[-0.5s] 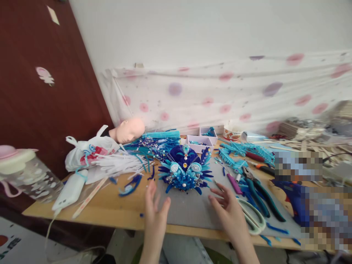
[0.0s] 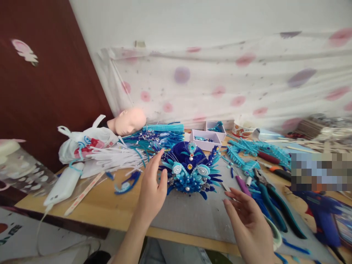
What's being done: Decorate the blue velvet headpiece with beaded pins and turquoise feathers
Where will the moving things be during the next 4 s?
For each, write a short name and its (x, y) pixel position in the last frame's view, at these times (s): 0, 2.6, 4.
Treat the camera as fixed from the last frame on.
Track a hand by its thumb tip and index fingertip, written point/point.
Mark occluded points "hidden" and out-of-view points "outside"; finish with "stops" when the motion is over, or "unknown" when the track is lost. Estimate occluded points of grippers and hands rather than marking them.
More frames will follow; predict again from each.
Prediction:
thin pin with dark blue bead: hidden (195, 182) (189, 144)
thin pin with dark blue bead: hidden (213, 183) (200, 143)
left hand: (163, 167)/(163, 151) (190, 190)/(186, 184) (189, 135)/(186, 132)
right hand: (225, 199)/(230, 191) (216, 186)/(214, 187) (200, 130)/(203, 132)

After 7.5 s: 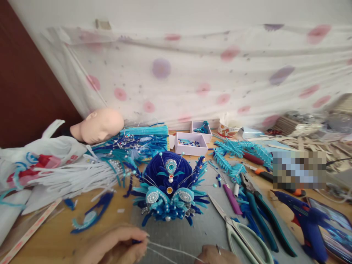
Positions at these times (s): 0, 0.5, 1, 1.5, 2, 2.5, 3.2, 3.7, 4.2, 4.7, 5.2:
scissors with pale green handles: (238, 233) (238, 233) (238, 233) (238, 233) (238, 233) (238, 233) (238, 233) (238, 233) (238, 233) (236, 238) outside
thin pin with dark blue bead: hidden hidden (195, 232) (212, 253) outside outside outside outside outside outside outside
thin pin with dark blue bead: hidden hidden (198, 243) (214, 261) outside outside outside outside outside outside outside

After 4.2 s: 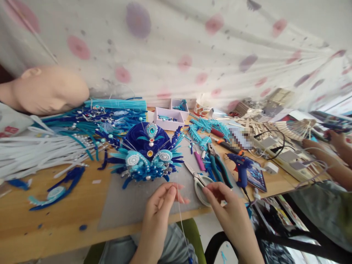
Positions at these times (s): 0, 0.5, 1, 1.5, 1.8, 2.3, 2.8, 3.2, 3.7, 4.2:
scissors with pale green handles: (199, 182) (201, 183) (231, 196) (235, 223) (235, 232) (234, 220) (237, 232) (231, 219) (220, 207) (209, 190)
thin pin with dark blue bead: (181, 219) (183, 205) (183, 228) (206, 229) (205, 236) (209, 204) (215, 193) (215, 193) (207, 186) hidden
thin pin with dark blue bead: (181, 221) (183, 207) (183, 230) (207, 231) (206, 237) (210, 206) (216, 195) (216, 195) (207, 188) hidden
left hand: (174, 184)/(179, 189) (185, 191)/(190, 197) (185, 194)/(192, 201) (197, 194)/(204, 206) (198, 189)/(202, 198) (210, 191)/(216, 199) (211, 189)/(214, 201) (214, 189)/(216, 203) (203, 184)/(206, 195) (200, 179)/(201, 189)
right hand: (202, 190)/(203, 194) (206, 192)/(208, 190) (233, 206)/(227, 203) (226, 253)/(211, 225) (223, 253)/(209, 216) (216, 217)/(212, 218) (230, 247)/(215, 224) (225, 226)/(217, 222) (213, 210)/(214, 227) (208, 196)/(216, 205)

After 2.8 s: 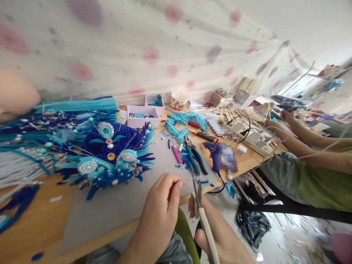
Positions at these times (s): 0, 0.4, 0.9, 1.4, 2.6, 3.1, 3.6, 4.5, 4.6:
scissors with pale green handles: (202, 216) (198, 205) (189, 196) (185, 181) (180, 174) stops
thin pin with dark blue bead: (184, 183) (185, 183) (179, 178) hidden (135, 199) (113, 205) (8, 108) (76, 125) (77, 126)
thin pin with dark blue bead: (184, 185) (186, 185) (179, 179) hidden (135, 205) (126, 201) (142, 103) (125, 121) (123, 121)
left hand: (180, 180)/(184, 191) (184, 180)/(186, 193) (175, 176)/(179, 187) (170, 172)/(173, 182) (119, 184)/(122, 183) (124, 200)/(131, 209) outside (59, 96)/(65, 95) (60, 96)/(65, 96)
right hand: (195, 232)/(189, 212) (190, 214)/(191, 210) (182, 200)/(188, 215) (185, 187)/(193, 193) (168, 208)/(175, 230) (129, 222)/(136, 207) (149, 91)/(157, 71) (126, 103)/(134, 99) (125, 104)/(134, 101)

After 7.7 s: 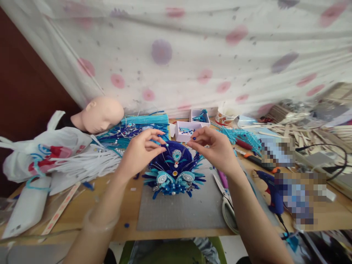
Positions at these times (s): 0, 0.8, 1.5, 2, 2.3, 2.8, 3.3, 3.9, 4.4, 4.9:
thin pin with dark blue bead: (166, 158) (169, 159) (167, 157) (162, 156) (165, 153) (164, 150) (155, 148) (150, 145) (145, 147) (148, 146)
thin pin with dark blue bead: (186, 150) (185, 148) (195, 131) (186, 149) (186, 149) (189, 148) (191, 144) (192, 142) (196, 143) (196, 143)
left hand: (166, 147)/(163, 136) (168, 150)/(163, 135) (167, 150)/(164, 134) (168, 141)/(158, 138) (166, 138)/(155, 137) (167, 137)/(162, 136) (158, 136)/(159, 135) (154, 135)/(155, 134) (147, 137)/(149, 137) (154, 134)/(156, 134)
right hand: (186, 143)/(192, 140) (186, 142)/(192, 137) (199, 127)/(201, 123) (189, 140)/(192, 137) (189, 141)/(193, 137) (191, 139)/(191, 138) (190, 139)/(191, 137) (192, 138)/(192, 136) (198, 138)/(198, 137) (197, 137)/(197, 137)

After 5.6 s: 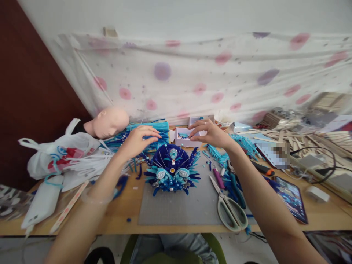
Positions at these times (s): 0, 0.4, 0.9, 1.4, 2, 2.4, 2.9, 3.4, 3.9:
thin pin with dark blue bead: (156, 149) (156, 149) (162, 153) (163, 154) (161, 152) (160, 153) (164, 153) stops
thin pin with dark blue bead: (187, 144) (187, 145) (182, 147) (183, 148) (185, 149) (188, 149) (185, 147) (184, 153) (182, 153)
left hand: (159, 138)/(161, 139) (157, 138)/(159, 139) (163, 145)/(162, 142) (161, 144)/(160, 142) (159, 144)/(158, 142) (159, 144)/(158, 142) (160, 142)/(158, 141) (162, 147)/(161, 143) (163, 147)/(162, 144)
right hand: (189, 139)/(189, 139) (189, 141)/(190, 140) (183, 142)/(186, 140) (184, 143)/(184, 139) (185, 142)/(188, 138) (186, 142)/(189, 138) (188, 143)/(188, 139) (184, 151)/(182, 144) (183, 149)/(181, 141)

